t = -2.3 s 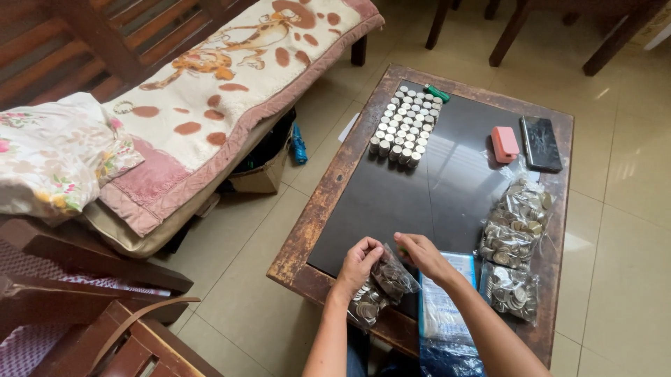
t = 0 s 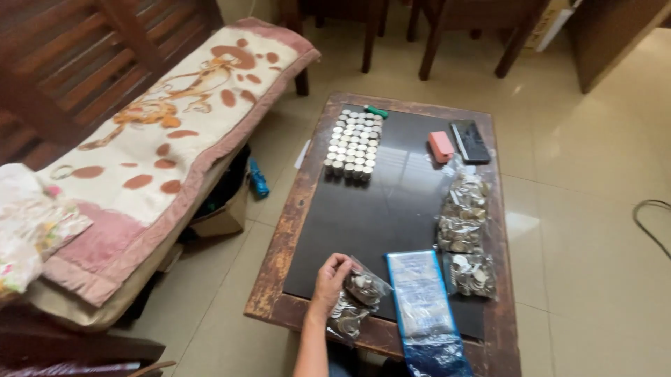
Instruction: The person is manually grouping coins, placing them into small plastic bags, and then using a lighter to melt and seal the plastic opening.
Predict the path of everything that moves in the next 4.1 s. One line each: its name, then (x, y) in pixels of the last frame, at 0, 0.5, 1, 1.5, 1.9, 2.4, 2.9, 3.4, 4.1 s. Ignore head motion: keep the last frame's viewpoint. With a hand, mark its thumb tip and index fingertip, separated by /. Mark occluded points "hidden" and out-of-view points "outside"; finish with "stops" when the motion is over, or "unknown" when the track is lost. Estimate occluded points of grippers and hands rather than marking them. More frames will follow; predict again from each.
clear bag full of coins: (355, 298) (348, 304) (347, 307) (354, 298) (357, 290) (368, 282) (360, 285) (357, 286) (352, 284)
light green lighter: hidden hidden outside (437, 290) (404, 250) (424, 242) (410, 239) (409, 220) (409, 220)
left hand: (350, 260)/(351, 266) (338, 263)/(340, 265) (339, 264)/(340, 266) (342, 269)/(344, 267) (350, 264)/(345, 244) (369, 263)/(356, 248) (349, 297)/(330, 281) (354, 300)/(330, 281) (361, 307)/(353, 290)

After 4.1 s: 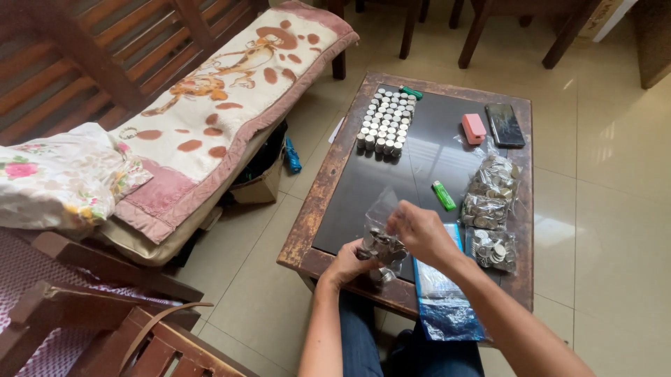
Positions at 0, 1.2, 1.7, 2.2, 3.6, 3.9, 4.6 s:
clear bag full of coins: (383, 240) (421, 197) (453, 162) (452, 151) stops
blue pack of plastic bags: (443, 288) (443, 288) (443, 288) (443, 288) (412, 262) stops
left hand: (389, 266)/(382, 252) (425, 194)/(417, 187) (461, 152)/(443, 153) (435, 154)/(428, 151) (413, 245)/(414, 230) (409, 246)/(413, 234) (417, 245)/(414, 249)
right hand: (394, 220)/(393, 225) (488, 296)/(503, 283) unknown

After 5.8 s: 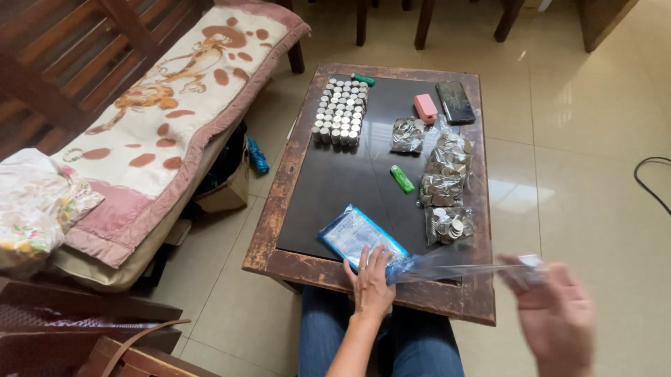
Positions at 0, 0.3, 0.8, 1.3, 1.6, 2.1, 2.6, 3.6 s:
clear plastic bag: (472, 268) (501, 307) (491, 285) (458, 249) (342, 209) (313, 196) (308, 181) (241, 149)
left hand: (387, 288)/(393, 258) (398, 258)/(411, 251) (379, 267)/(417, 270) (357, 244)/(365, 244) (339, 206)/(323, 209) (303, 198)/(293, 208) (291, 171)/(295, 171) (229, 179)/(238, 176)
right hand: (552, 270)/(538, 279) (630, 283)/(614, 273) (616, 276)/(615, 281) (582, 233)/(587, 238) (377, 218)/(385, 186) (336, 195)/(338, 196) (330, 186)/(307, 180) (359, 188)/(359, 189)

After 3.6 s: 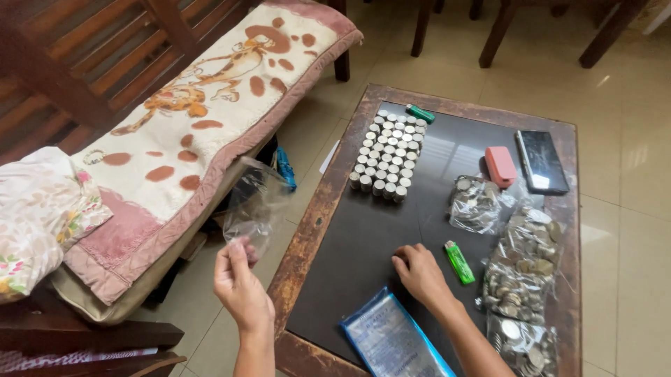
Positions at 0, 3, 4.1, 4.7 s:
clear plastic bag: (255, 207) (254, 38) (315, 112) (341, 146)
left hand: (235, 247)/(246, 243) (238, 39)/(239, 39) (309, 105)/(307, 107) (334, 141)/(329, 144)
right hand: (395, 257)/(395, 256) (352, 258)/(350, 263) (403, 219)/(419, 211) (398, 218)/(412, 214)

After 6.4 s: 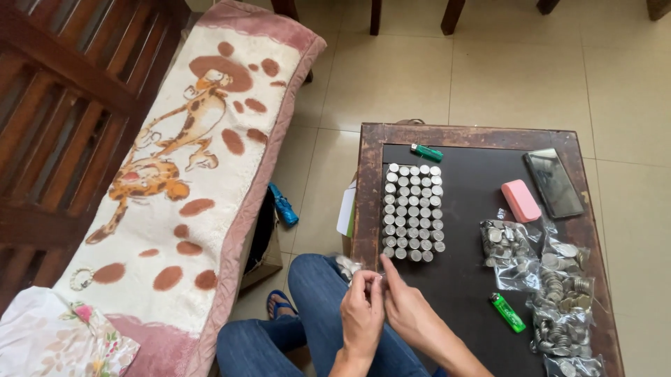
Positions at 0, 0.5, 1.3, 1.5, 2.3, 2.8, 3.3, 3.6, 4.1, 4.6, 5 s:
clear plastic bag: (352, 269) (368, 275) (383, 282) (388, 287) (407, 288) (398, 285) (398, 288) (399, 287) (398, 286) (409, 284) (400, 284)
stack of silver coins: (428, 257) (428, 257) (428, 275) (424, 273) (428, 289) hidden hidden hidden hidden hidden hidden
stack of silver coins: (415, 256) (415, 256) (415, 256) (415, 256) (415, 256) (415, 256) (417, 256) (417, 266) (420, 269) (455, 278) (404, 285)
left hand: (377, 279)/(377, 280) (347, 267)/(349, 268) (366, 275)/(367, 279) (370, 277)/(370, 282) (397, 274)/(395, 280) (384, 278)/(384, 283) (382, 282)/(380, 285) (382, 281)/(380, 285) (383, 280)/(381, 284) (390, 276)/(388, 282) (393, 278)/(392, 284)
right hand: (383, 287)/(380, 254) (429, 271)/(438, 262) (417, 279)/(432, 268) (414, 276)/(426, 265) (425, 302)/(413, 263) (447, 268)/(443, 263) (407, 261)/(424, 257) (408, 270)/(420, 263) (407, 275)/(413, 272) (443, 287)/(445, 268) (409, 301)/(394, 256)

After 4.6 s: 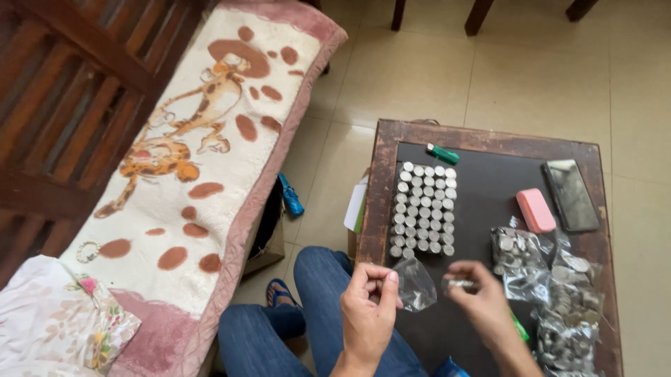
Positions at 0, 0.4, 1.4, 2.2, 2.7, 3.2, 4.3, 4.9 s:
clear plastic bag: (413, 285) (404, 284) (397, 289) (401, 287) (395, 285) (389, 286) (383, 286) (391, 284)
stack of silver coins: (458, 283) (407, 286) hidden hidden hidden hidden hidden hidden
stack of silver coins: (408, 252) (408, 253) (407, 255) (427, 286) hidden hidden hidden hidden
stack of silver coins: (395, 251) (395, 251) (395, 251) (395, 251) (395, 251) (395, 251) (416, 279) (419, 280)
left hand: (394, 276)/(392, 282) (397, 278)/(396, 284) (379, 282)/(378, 288) (385, 279)/(382, 285) (391, 276)/(389, 285) (369, 280)/(370, 288) (367, 287)/(367, 293) (378, 283)/(376, 290)
right hand: (445, 291)/(448, 272) (412, 302)/(400, 256) (398, 263)/(411, 253) (417, 290)/(419, 278) (412, 296)/(393, 269) (420, 264)/(418, 258) (406, 282)/(420, 272) (411, 287)/(415, 279)

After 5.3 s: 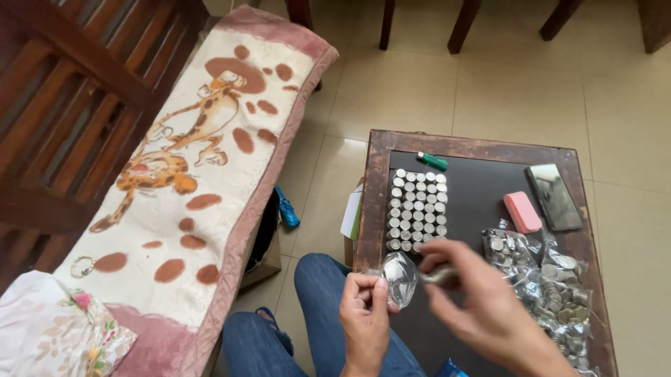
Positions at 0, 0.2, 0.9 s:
clear plastic bag: (398, 280) (377, 278) (376, 280)
stack of silver coins: (436, 275) (381, 276) hidden
left hand: (380, 280)/(381, 286) (368, 278)/(369, 285) (358, 277)/(354, 277)
right hand: (431, 290)/(418, 255) (385, 292)/(372, 256) (398, 282)/(383, 283)

